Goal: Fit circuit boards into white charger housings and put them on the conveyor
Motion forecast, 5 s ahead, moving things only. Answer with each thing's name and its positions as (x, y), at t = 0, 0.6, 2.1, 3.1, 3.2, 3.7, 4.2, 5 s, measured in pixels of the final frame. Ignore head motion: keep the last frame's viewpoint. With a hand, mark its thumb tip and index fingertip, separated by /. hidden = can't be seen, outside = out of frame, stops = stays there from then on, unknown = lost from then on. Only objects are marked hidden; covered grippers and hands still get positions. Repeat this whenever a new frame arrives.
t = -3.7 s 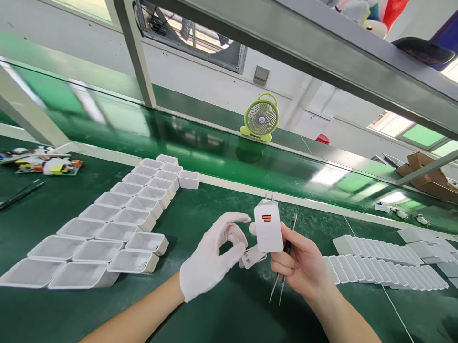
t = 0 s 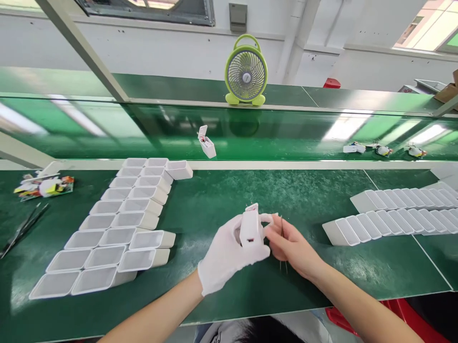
black metal tweezers: (282, 243) (311, 211) (289, 252) (287, 249) (288, 250) (282, 253) (282, 250) (277, 256)
white charger with circuit board: (250, 229) (244, 223) (244, 224) (241, 222) (240, 222) (237, 221) (238, 222) (246, 225)
right hand: (270, 223)/(264, 225) (293, 208)/(294, 195) (264, 236)/(250, 227) (257, 231)/(255, 234) (258, 232)/(255, 234) (255, 233)/(251, 233) (255, 232)/(246, 232) (260, 237)/(250, 242)

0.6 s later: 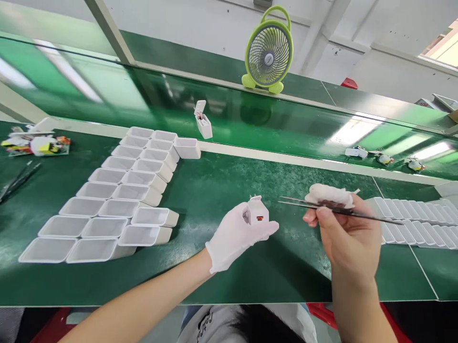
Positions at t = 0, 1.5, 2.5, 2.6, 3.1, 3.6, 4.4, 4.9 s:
black metal tweezers: (340, 211) (311, 250) (307, 246) (307, 248) (302, 250) (300, 247) (292, 251) (292, 258)
left hand: (278, 223)/(262, 216) (270, 225)/(257, 222) (270, 221)/(254, 220) (271, 221)/(254, 220) (268, 219)/(255, 223) (269, 222)/(249, 223) (271, 227)/(253, 225) (275, 225)/(261, 222)
right hand: (319, 205)/(321, 192) (278, 229)/(271, 219) (272, 224)/(270, 226) (272, 224)/(270, 226) (270, 226)/(267, 225) (268, 224)/(261, 223) (273, 230)/(264, 234) (278, 233)/(266, 238)

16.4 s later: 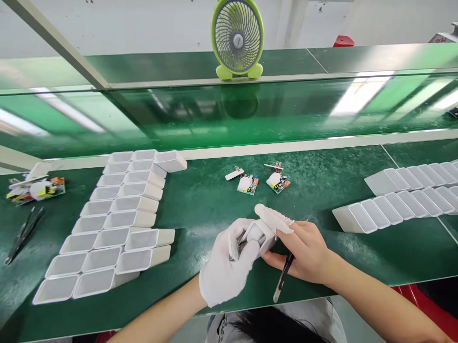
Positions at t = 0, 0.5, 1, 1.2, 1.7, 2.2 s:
black metal tweezers: (286, 270) (294, 245) (288, 253) (287, 240) (320, 200) (323, 254)
white charger with circuit board: (258, 238) (263, 226) (258, 251) (259, 240) (248, 219) (256, 223)
left hand: (261, 237)/(263, 235) (262, 263)/(263, 215) unknown
right hand: (265, 244)/(260, 224) (259, 251)/(263, 218) (266, 278)/(247, 240) (266, 262)/(250, 241) (332, 181)/(299, 188) (272, 238)/(270, 245)

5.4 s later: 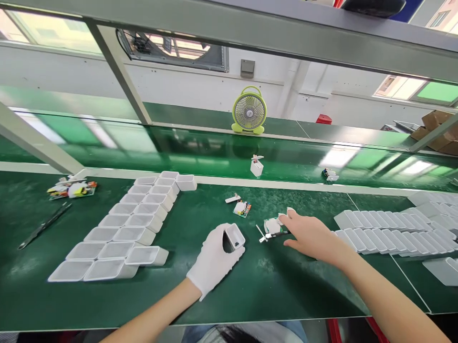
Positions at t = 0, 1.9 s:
black metal tweezers: (278, 234) (316, 276)
circuit board with plug cap: (272, 227) (279, 254)
left hand: (238, 244)/(233, 228) (259, 262)/(258, 225)
right hand: (288, 239)/(280, 223) (274, 271)/(288, 260)

